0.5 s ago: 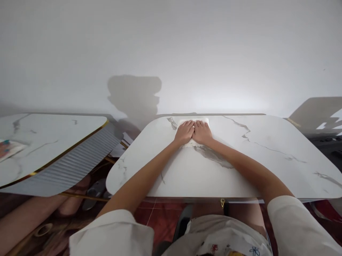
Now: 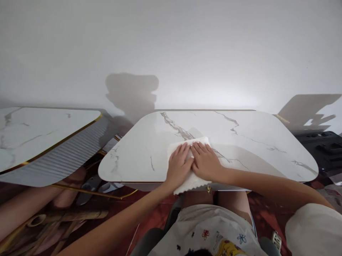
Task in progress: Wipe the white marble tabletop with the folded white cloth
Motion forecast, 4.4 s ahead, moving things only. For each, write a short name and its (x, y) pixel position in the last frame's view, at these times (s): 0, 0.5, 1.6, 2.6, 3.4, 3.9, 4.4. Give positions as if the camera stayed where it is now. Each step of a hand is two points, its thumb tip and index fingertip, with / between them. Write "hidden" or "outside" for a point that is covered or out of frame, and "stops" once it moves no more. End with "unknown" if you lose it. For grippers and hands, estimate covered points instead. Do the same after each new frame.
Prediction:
folded white cloth: (191, 164) (214, 134) (208, 131) (230, 129) (223, 117) (223, 142) (246, 164)
left hand: (189, 157)/(191, 145) (215, 128)/(216, 123) (207, 125)/(210, 125) (228, 122)/(228, 118) (223, 112)/(225, 113) (221, 137)/(225, 131) (246, 159)/(247, 146)
right hand: (192, 161)/(190, 146) (216, 131)/(213, 123) (208, 128)/(208, 121) (229, 126)/(227, 120) (225, 113)/(224, 110) (224, 139)/(224, 130) (247, 160)/(242, 147)

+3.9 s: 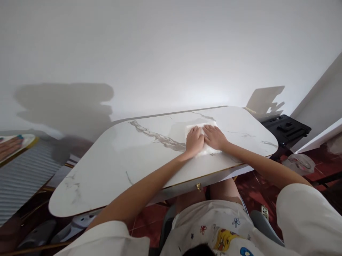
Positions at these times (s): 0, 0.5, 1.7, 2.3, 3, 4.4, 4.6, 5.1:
folded white cloth: (204, 139) (226, 154) (213, 115) (232, 155) (230, 122) (256, 143) (257, 132) (238, 115)
left hand: (201, 135)/(203, 129) (226, 149)/(224, 138) (213, 112)/(214, 110) (226, 144)/(224, 134) (229, 117)/(227, 112) (256, 138)/(250, 129) (258, 128)/(252, 120) (241, 112)/(238, 106)
right hand: (203, 136)/(202, 128) (226, 150)/(221, 139) (215, 112)/(212, 108) (229, 146)/(223, 136) (230, 119)/(226, 114) (257, 138)/(251, 130) (258, 127)/(253, 122) (242, 111)/(239, 108)

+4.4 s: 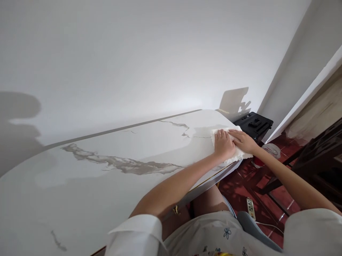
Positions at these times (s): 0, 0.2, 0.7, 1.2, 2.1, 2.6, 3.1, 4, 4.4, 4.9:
folded white cloth: (232, 144) (232, 133) (213, 118) (180, 121) (4, 196) outside (59, 198) (70, 158) (58, 186) (83, 232)
left hand: (231, 140)/(225, 131) (232, 129)/(226, 122) (215, 114)/(212, 109) (176, 118)/(176, 113) outside/(12, 174) outside (54, 191)/(53, 175) (63, 154)/(61, 144) (51, 179)/(52, 166) (76, 219)/(74, 198)
right hand: (232, 139)/(226, 132) (232, 128)/(227, 123) (216, 113)/(213, 110) (179, 117)/(177, 114) outside/(13, 175) outside (56, 192)/(56, 182) (64, 154)/(70, 146) (49, 183)/(54, 170) (80, 222)/(81, 199)

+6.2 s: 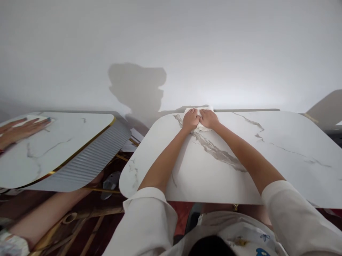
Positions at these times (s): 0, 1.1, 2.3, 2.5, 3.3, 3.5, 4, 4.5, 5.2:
folded white cloth: (199, 119) (227, 150) (210, 137) (214, 156) (241, 130) (236, 121) (236, 118) (233, 159) (266, 151)
left hand: (198, 116)/(200, 112) (222, 144)/(222, 135) (208, 133)/(210, 126) (210, 152)/(209, 140) (241, 125)/(240, 119) (237, 116)/(237, 111) (237, 114)/(238, 110) (232, 155)/(233, 142) (267, 146)/(264, 134)
right hand: (200, 116)/(200, 111) (228, 146)/(222, 137) (212, 133)/(210, 125) (214, 151)/(212, 140) (243, 125)/(238, 119) (239, 115)/(235, 110) (240, 113)/(236, 110) (237, 153)/(233, 142) (270, 146)/(261, 135)

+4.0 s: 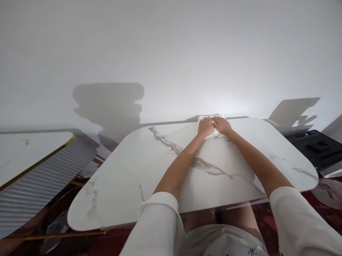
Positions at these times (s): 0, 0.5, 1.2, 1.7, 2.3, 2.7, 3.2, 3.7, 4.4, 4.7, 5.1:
folded white cloth: (212, 127) (208, 165) (237, 154) (222, 125) (221, 129) (229, 159) (261, 171) (240, 130) (236, 132) (243, 155) (282, 172)
left hand: (212, 123)/(213, 119) (207, 161)/(207, 148) (237, 149)/(235, 138) (223, 121)/(224, 119) (223, 125)/(223, 121) (226, 155)/(226, 143) (260, 166)/(254, 151) (241, 125)/(238, 120) (237, 129)/(235, 123) (244, 152)/(242, 141) (285, 166)/(275, 152)
right hand: (214, 122)/(211, 119) (211, 159)/(207, 148) (239, 148)/(233, 140) (226, 122)/(222, 117) (226, 125)/(222, 122) (231, 153)/(226, 144) (263, 163)/(253, 151) (242, 125)/(237, 120) (238, 128)/(234, 122) (247, 149)/(240, 140) (285, 164)/(273, 152)

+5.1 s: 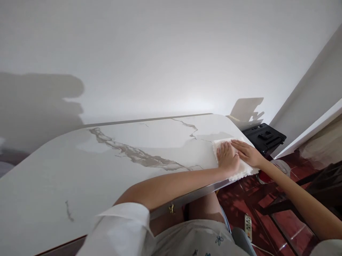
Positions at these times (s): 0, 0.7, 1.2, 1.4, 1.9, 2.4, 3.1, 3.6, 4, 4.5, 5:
folded white cloth: (234, 159) (217, 120) (186, 122) (158, 125) (66, 145) outside (87, 157) (93, 135) (89, 144) (63, 203) (118, 162)
left hand: (235, 153)/(230, 143) (218, 117)/(218, 113) (183, 118)/(186, 116) (156, 121)/(161, 118) (58, 143)/(68, 134) outside (77, 150)/(88, 141) (86, 129)/(98, 124) (83, 138)/(96, 130) (50, 200)/(65, 178) (110, 156)/(119, 145)
right hand: (236, 152)/(228, 143) (220, 117)/(217, 114) (187, 117)/(185, 115) (159, 121)/(160, 118) (58, 140)/(70, 134) outside (83, 150)/(82, 144) (89, 128)/(94, 127) (84, 137)/(90, 130) (54, 201)/(61, 179) (118, 155)/(115, 147)

